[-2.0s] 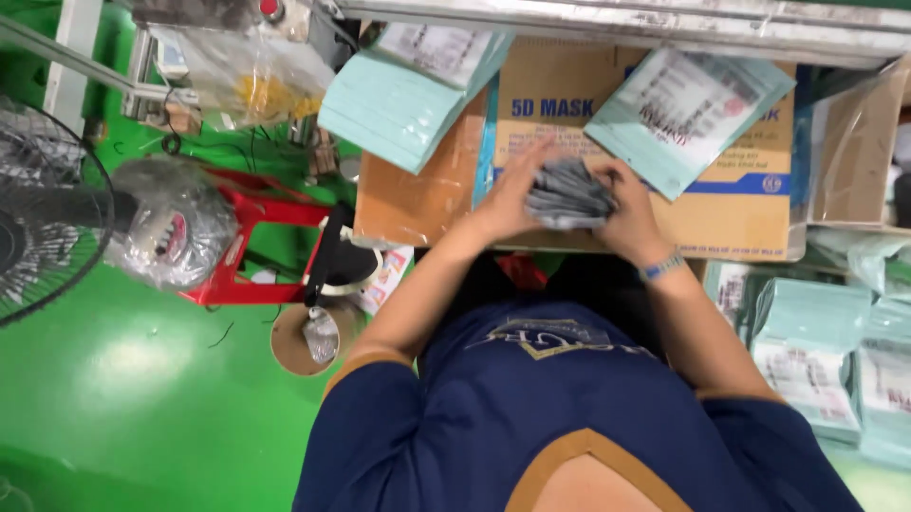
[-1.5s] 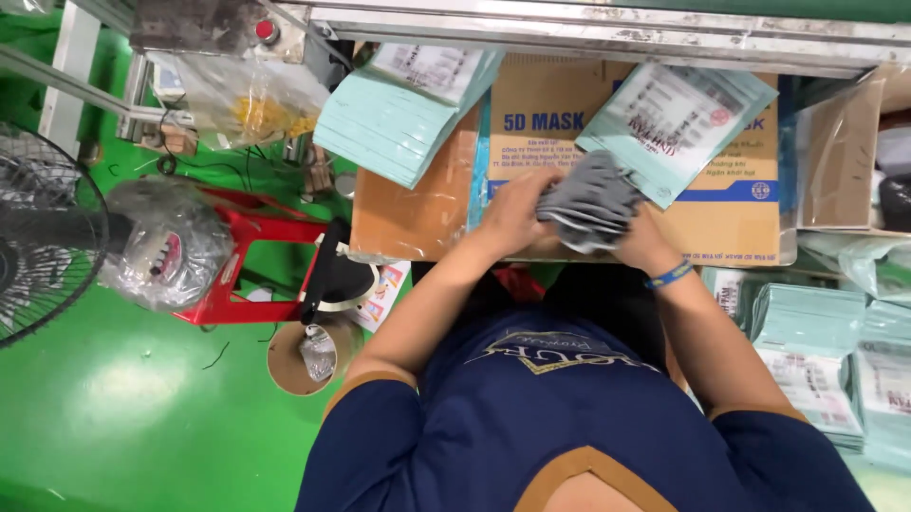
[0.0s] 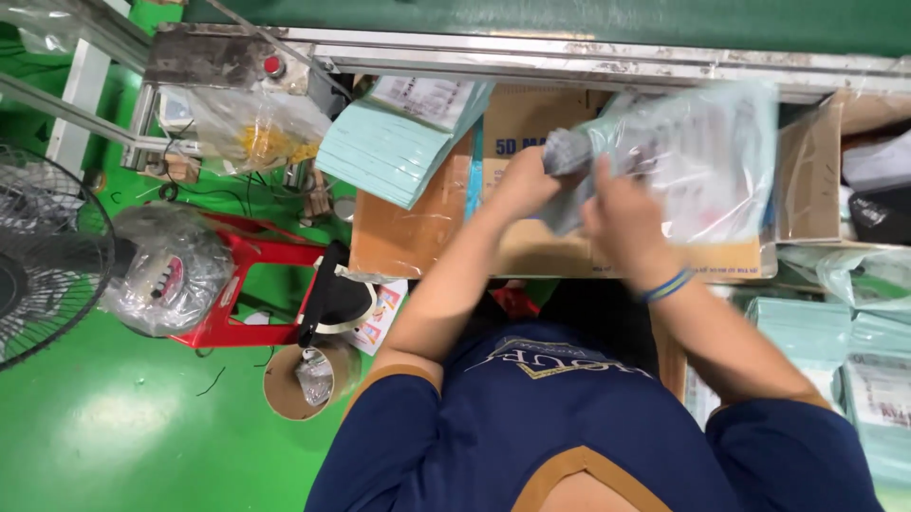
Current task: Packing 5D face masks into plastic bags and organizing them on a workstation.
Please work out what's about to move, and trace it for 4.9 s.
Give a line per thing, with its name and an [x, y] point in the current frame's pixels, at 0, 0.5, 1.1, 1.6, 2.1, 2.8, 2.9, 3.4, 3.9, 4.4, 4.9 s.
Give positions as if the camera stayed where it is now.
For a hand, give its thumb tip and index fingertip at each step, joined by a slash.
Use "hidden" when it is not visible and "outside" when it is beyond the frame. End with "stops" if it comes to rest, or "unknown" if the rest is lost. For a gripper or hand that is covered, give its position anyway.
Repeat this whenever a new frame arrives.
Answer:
stack of grey masks: [581, 174] [619, 224] [595, 313] [630, 319] [871, 109] hidden hidden hidden hidden hidden hidden
teal printed plastic bag: [690, 164] [609, 232] [592, 311] [628, 316] outside hidden hidden hidden hidden hidden hidden
stack of grey masks: hidden outside outside outside outside outside outside [595, 134] [537, 171] [536, 214] [557, 225]
left hand: [566, 185]/[572, 170] [596, 249]/[611, 241] [577, 285]/[577, 257] [583, 289]/[573, 278] [551, 208]/[552, 174] outside outside [559, 158]/[535, 73] [540, 219]/[532, 169] [533, 257]/[532, 178] [540, 242]/[539, 194]
right hand: [596, 203]/[598, 170] [577, 274]/[571, 232] [625, 270]/[615, 258] [667, 278]/[661, 264] [760, 180]/[755, 164] [676, 139]/[667, 132] [643, 106]/[646, 90] [598, 170]/[599, 142] [553, 199]/[562, 170] [545, 242]/[545, 203] [557, 237]/[556, 205]

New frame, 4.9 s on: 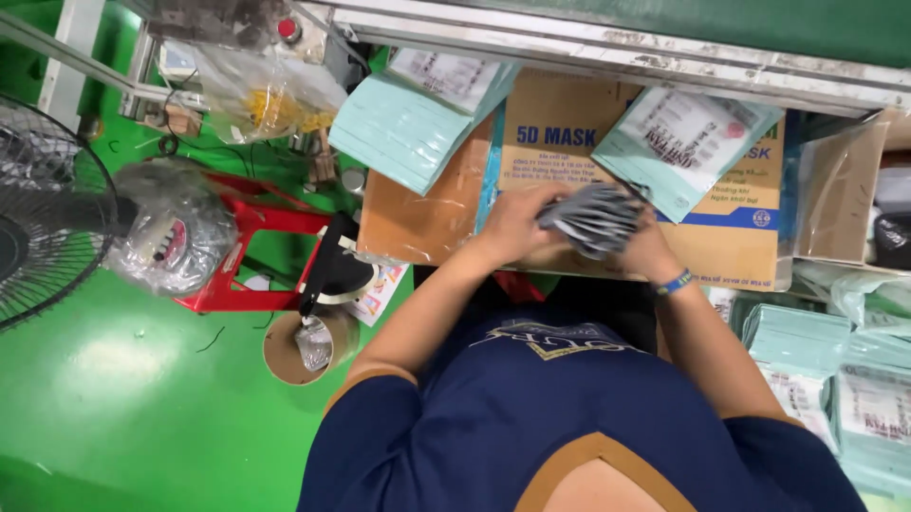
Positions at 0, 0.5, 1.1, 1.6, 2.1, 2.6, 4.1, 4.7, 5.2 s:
stack of grey masks: [591, 219] [562, 199] [623, 251] [612, 187] [662, 171] [672, 284] hidden hidden hidden
teal printed plastic bag: [685, 142] [685, 142] [701, 142] [734, 163] [686, 158] [675, 276] hidden hidden hidden
stack of grey masks: outside outside outside outside outside outside outside outside [598, 165]
left hand: [564, 233]/[567, 184] [548, 205]/[565, 186] [607, 250]/[622, 207] [591, 188]/[601, 172] [607, 202]/[620, 193] [639, 262]/[635, 251] [537, 85]/[543, 26] outside [581, 158]/[562, 52]
right hand: [583, 229]/[583, 196] [651, 193]/[650, 185] [665, 163]/[660, 145] [661, 186]/[661, 159] [617, 227]/[630, 181] [657, 250]/[660, 241] unknown

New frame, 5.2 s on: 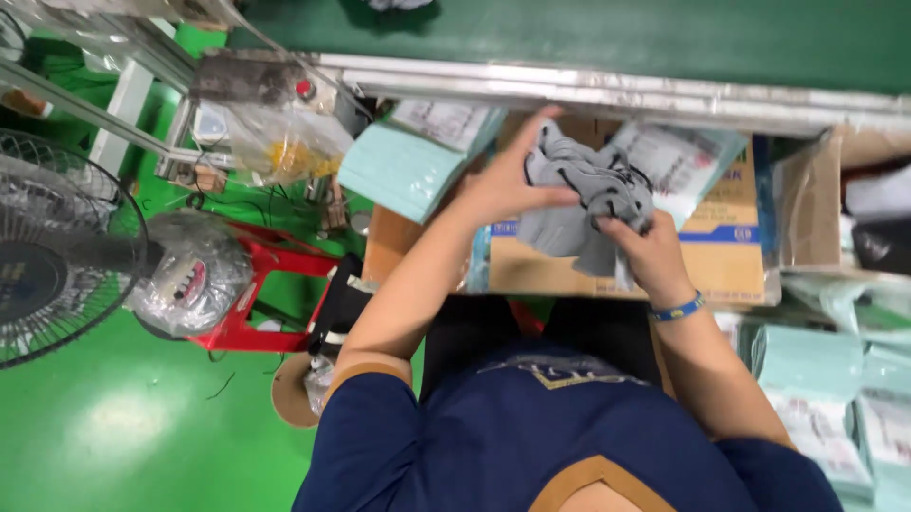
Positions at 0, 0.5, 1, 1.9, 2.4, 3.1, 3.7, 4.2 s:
stack of grey masks: [587, 195] [578, 221] [560, 220] [568, 238] [555, 228] [619, 254] [576, 234] [635, 234]
teal printed plastic bag: [676, 164] [676, 164] [676, 164] [676, 164] [676, 164] [679, 186] [670, 237] [626, 228]
left hand: [570, 189]/[548, 101] [566, 250]/[569, 211] [567, 254]/[572, 221] [548, 241]/[555, 212] [534, 235]/[548, 210] [597, 260]/[618, 231] [576, 231]/[588, 212] [593, 249]/[612, 244]
right hand: [604, 213]/[603, 197] [603, 235]/[608, 213] [569, 228]/[580, 205] [574, 255]/[566, 232] [638, 223]/[642, 206] [663, 193]/[647, 186] [596, 249]/[607, 200] [590, 286]/[590, 255]

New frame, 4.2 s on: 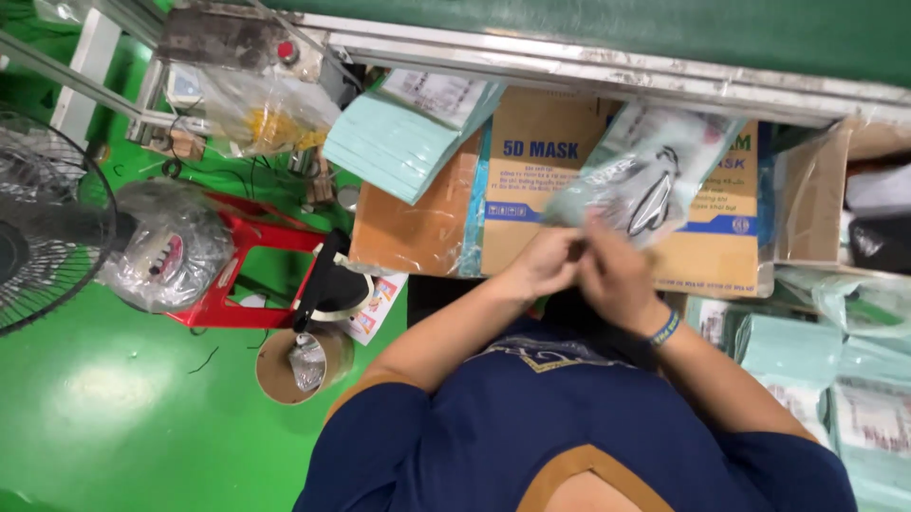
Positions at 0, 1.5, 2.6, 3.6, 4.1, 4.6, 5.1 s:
stack of grey masks: hidden outside [581, 200] [571, 214] [555, 230] [540, 227] [513, 222]
left hand: [594, 217]/[612, 213] [516, 49]/outside [560, 210]/[565, 125] [553, 245]/[551, 193] [555, 233]/[564, 181] [553, 227]/[569, 190] [535, 232]/[555, 200]
right hand: [591, 254]/[593, 221] outside/[908, 235] [580, 227]/[590, 185] [578, 240]/[579, 206] [567, 237]/[571, 207] [555, 246]/[569, 204] [550, 232]/[554, 201]

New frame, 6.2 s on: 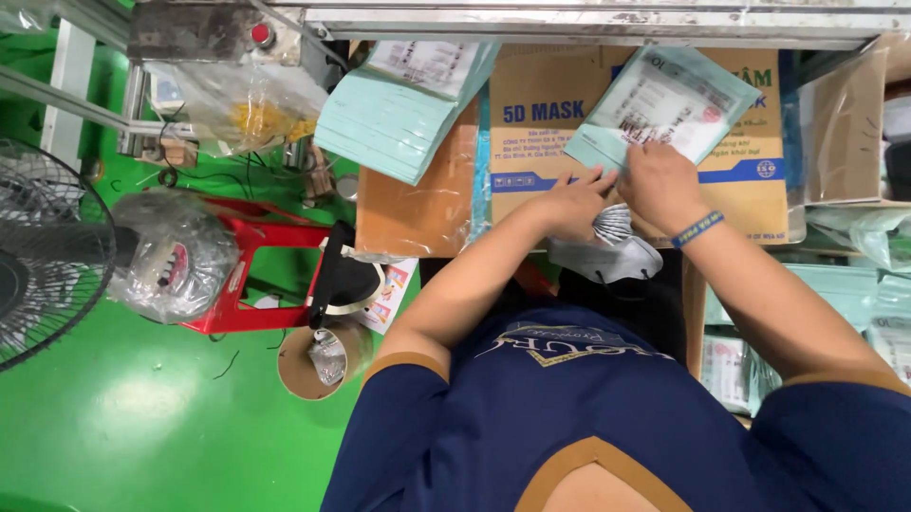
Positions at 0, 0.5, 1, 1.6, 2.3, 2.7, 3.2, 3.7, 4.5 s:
stack of grey masks: [608, 246] [610, 250] [613, 221] [610, 156] [651, 197] [662, 211] [634, 196] [680, 197] [639, 275]
teal printed plastic bag: [663, 111] [660, 115] [650, 132] [685, 158] [664, 180] [674, 193] [649, 185] [680, 192] [648, 257]
left hand: [601, 251]/[613, 208] [605, 254]/[615, 214] [590, 222]/[612, 185] [601, 163]/[603, 148] [645, 223]/[649, 198] [653, 233]/[654, 209] [626, 217]/[639, 192] [625, 232]/[641, 217] [623, 245]/[624, 211]
right hand: [629, 178]/[636, 162] [634, 178]/[638, 167] [663, 143]/[640, 138] [601, 201]/[611, 148] [682, 160]/[698, 155] [689, 155]/[710, 164] [663, 196]/[664, 156] [607, 237]/[605, 209] [658, 240]/[653, 234]

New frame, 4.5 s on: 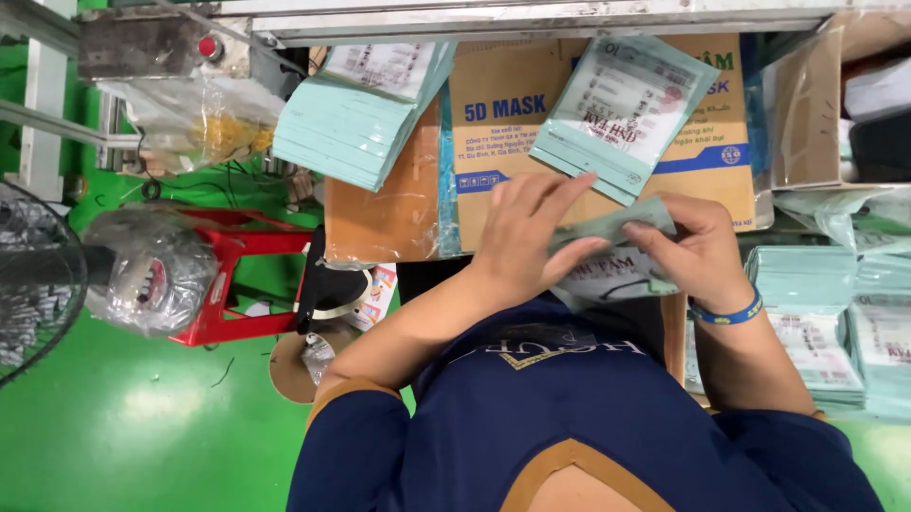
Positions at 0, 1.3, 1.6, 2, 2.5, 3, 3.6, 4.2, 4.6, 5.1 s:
stack of grey masks: [612, 270] [716, 111] hidden hidden hidden hidden hidden hidden hidden hidden
teal printed plastic bag: [615, 253] [739, 75] hidden hidden hidden hidden hidden hidden hidden hidden
stack of grey masks: hidden outside outside outside [577, 120] [530, 191] [559, 199] [589, 222] [592, 213] [564, 144]
teal printed plastic bag: [626, 114] [626, 114] [626, 114] [626, 114] [626, 114] [626, 114] [626, 114] [646, 90] [629, 104] [663, 145]
left hand: [592, 241]/[590, 207] [527, 158]/[519, 116] outside outside [539, 130]/[505, 11] [524, 227]/[520, 150] [538, 244]/[524, 155] [585, 222]/[601, 176] [585, 212]/[595, 187] [564, 159]/[571, 135]
right hand: [631, 232]/[625, 226] [772, 61]/[775, 61] outside [689, 92]/[687, 80] [587, 161]/[587, 120] [546, 216]/[547, 168] [543, 235]/[530, 210] [618, 145]/[629, 139] [621, 108]/[606, 107] [574, 177]/[578, 123]

